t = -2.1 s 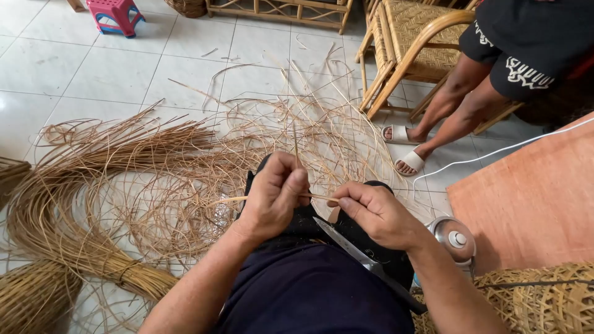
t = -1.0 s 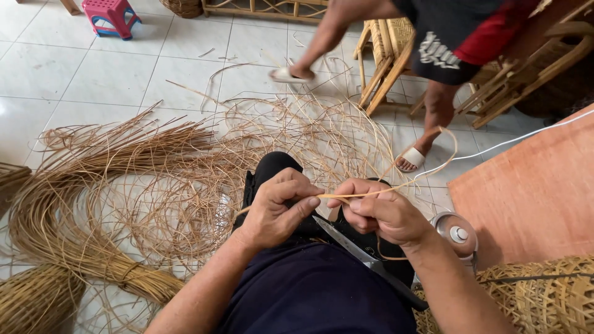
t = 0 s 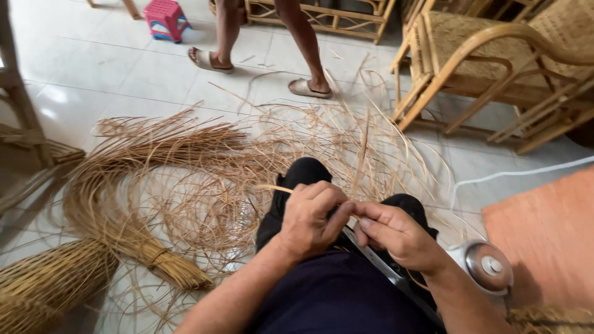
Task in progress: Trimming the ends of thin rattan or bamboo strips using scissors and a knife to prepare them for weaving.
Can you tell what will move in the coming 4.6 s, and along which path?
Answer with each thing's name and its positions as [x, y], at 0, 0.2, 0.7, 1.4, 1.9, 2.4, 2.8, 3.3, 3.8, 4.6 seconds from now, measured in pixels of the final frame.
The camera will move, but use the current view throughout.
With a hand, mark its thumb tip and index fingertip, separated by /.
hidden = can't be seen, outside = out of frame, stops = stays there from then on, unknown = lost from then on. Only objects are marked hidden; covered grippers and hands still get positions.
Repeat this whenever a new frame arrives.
long thin rattan strip: [353, 213] [346, 211] [350, 214] [360, 208] [357, 207] [361, 216] [359, 202] [363, 212] [359, 217] [367, 226]
left hand: [355, 204]/[348, 205] [342, 200]/[335, 200] [339, 215]/[335, 212] [359, 215]/[352, 208] [348, 196]/[344, 196] [350, 223]/[348, 216] [353, 208]/[350, 202] [356, 217]/[353, 206] [353, 220]/[357, 215] [366, 233]/[369, 226]
right hand: [367, 223]/[341, 212] [362, 224]/[339, 210] [368, 225]/[345, 214] [365, 227]/[349, 227] [375, 214]/[358, 213] [375, 222]/[360, 226] [372, 213]/[362, 204] [375, 215]/[367, 219] [371, 220]/[362, 227] [365, 233]/[368, 238]

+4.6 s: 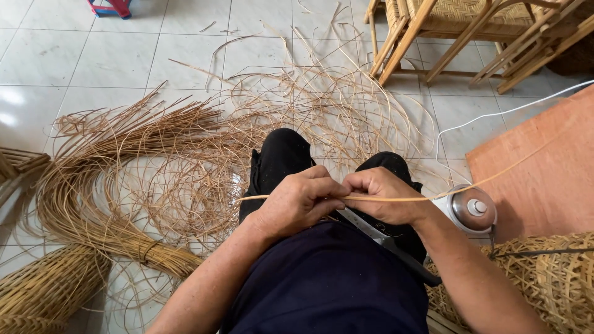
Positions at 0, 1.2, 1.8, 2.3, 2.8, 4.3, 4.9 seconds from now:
long thin rattan strip: [343, 197] [319, 193] [332, 193] [314, 192] [328, 188] [315, 192] [334, 192]
left hand: [342, 205]/[344, 198] [296, 155]/[298, 155] [328, 198]/[330, 193] [289, 160]/[295, 160] [306, 199]/[307, 195] [198, 123]/[204, 132] [274, 201]/[283, 201]
right hand: [343, 203]/[347, 209] [336, 192]/[325, 203] [342, 194]/[337, 209] [344, 194]/[333, 208] [363, 191]/[357, 200] [379, 200]/[366, 205] [395, 192]/[385, 200]

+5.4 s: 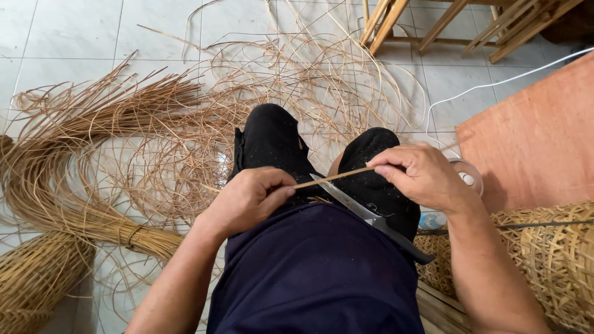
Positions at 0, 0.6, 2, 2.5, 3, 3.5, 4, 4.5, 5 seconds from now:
black-handled steel knife: [370, 217] [369, 214] [337, 190] [372, 220] [378, 222] stops
long thin rattan strip: [329, 177] [303, 163] [302, 144] [297, 144] [331, 184] [334, 196] [330, 196] [331, 193] [329, 200]
left hand: [289, 193]/[295, 192] [292, 174]/[295, 175] [292, 154]/[298, 149] [285, 156]/[294, 148] [313, 198]/[327, 194] [322, 206]/[332, 202] [320, 204]/[330, 200] [321, 200]/[333, 194] [320, 205]/[332, 201]
right hand: [382, 165]/[372, 170] [385, 238]/[379, 213] [352, 207]/[340, 202] [379, 233]/[379, 218] [344, 176]/[337, 175] [346, 184]/[337, 194] [338, 187]/[343, 173] [334, 201]/[328, 181] [337, 193]/[327, 190]

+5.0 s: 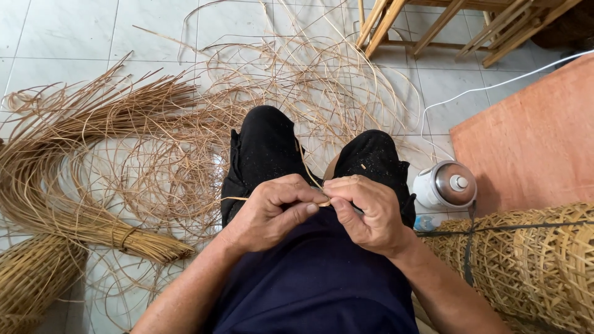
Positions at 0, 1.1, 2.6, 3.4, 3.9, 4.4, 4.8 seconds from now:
long thin rattan strip: [324, 203] [301, 190] [306, 194] [294, 183] [278, 189] [294, 187] [297, 182]
left hand: [315, 208]/[327, 205] [286, 194]/[295, 190] [297, 196]/[303, 196] [298, 204]/[294, 178] [271, 199]/[276, 206] [290, 182]/[288, 179] [280, 160]/[292, 178]
right hand: [332, 196]/[322, 194] [315, 190]/[306, 199] [320, 175]/[314, 181] [305, 187]/[297, 199] [285, 204]/[280, 213] [304, 186]/[288, 196] [307, 185]/[296, 187]

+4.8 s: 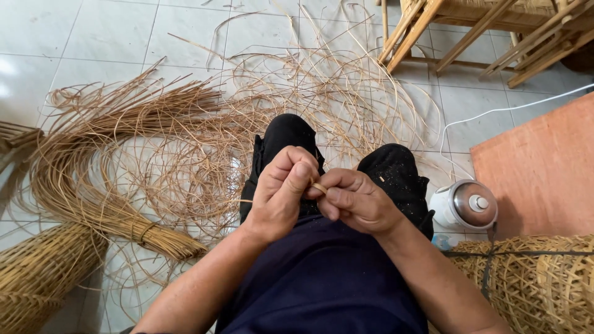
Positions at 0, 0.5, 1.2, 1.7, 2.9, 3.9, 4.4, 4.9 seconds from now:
long thin rattan strip: [318, 186] [318, 184] [320, 161] [347, 166] [324, 176] [306, 177] [318, 176] [310, 170]
left hand: [305, 164]/[315, 182] [316, 173]/[316, 173] [302, 164]/[307, 156] [357, 178]/[357, 157] [309, 165]/[299, 179] [273, 145]/[289, 161] [304, 157]/[307, 166] [267, 142]/[271, 148]
right hand: [327, 190]/[317, 191] [329, 190]/[304, 181] [353, 169]/[331, 172] [356, 168]/[343, 172] [343, 179]/[333, 181] [335, 184]/[328, 182] [331, 178]/[325, 183] [341, 185]/[338, 177]

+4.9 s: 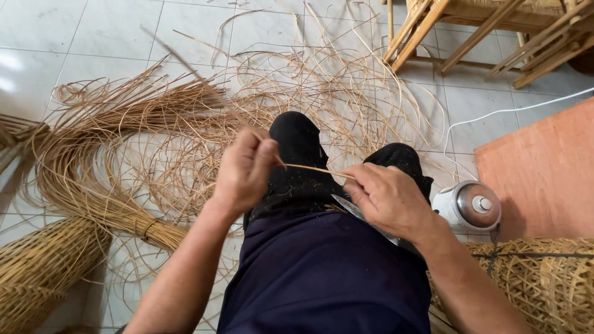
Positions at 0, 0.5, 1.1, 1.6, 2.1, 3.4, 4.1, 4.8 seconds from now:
black-handled steel knife: [390, 238] [390, 238] [390, 238] [390, 238] [390, 238] [419, 181] [415, 179] [456, 200]
long thin rattan strip: [314, 169] [298, 162] [309, 163] [342, 178] [347, 189] [399, 170] [384, 180] [351, 167]
left hand: [272, 141]/[275, 147] [280, 186]/[281, 147] [292, 172]/[286, 176] [306, 180]/[303, 177] [307, 208]/[305, 205] [391, 178]/[385, 180] [363, 196]/[359, 196] [316, 182]/[310, 185]
right hand: [345, 185]/[342, 176] [387, 152]/[375, 153] [429, 129]/[425, 105] [388, 182]/[381, 184] [413, 177]/[416, 157] [424, 199]/[417, 186] [421, 198]/[415, 184] [464, 235]/[467, 212]

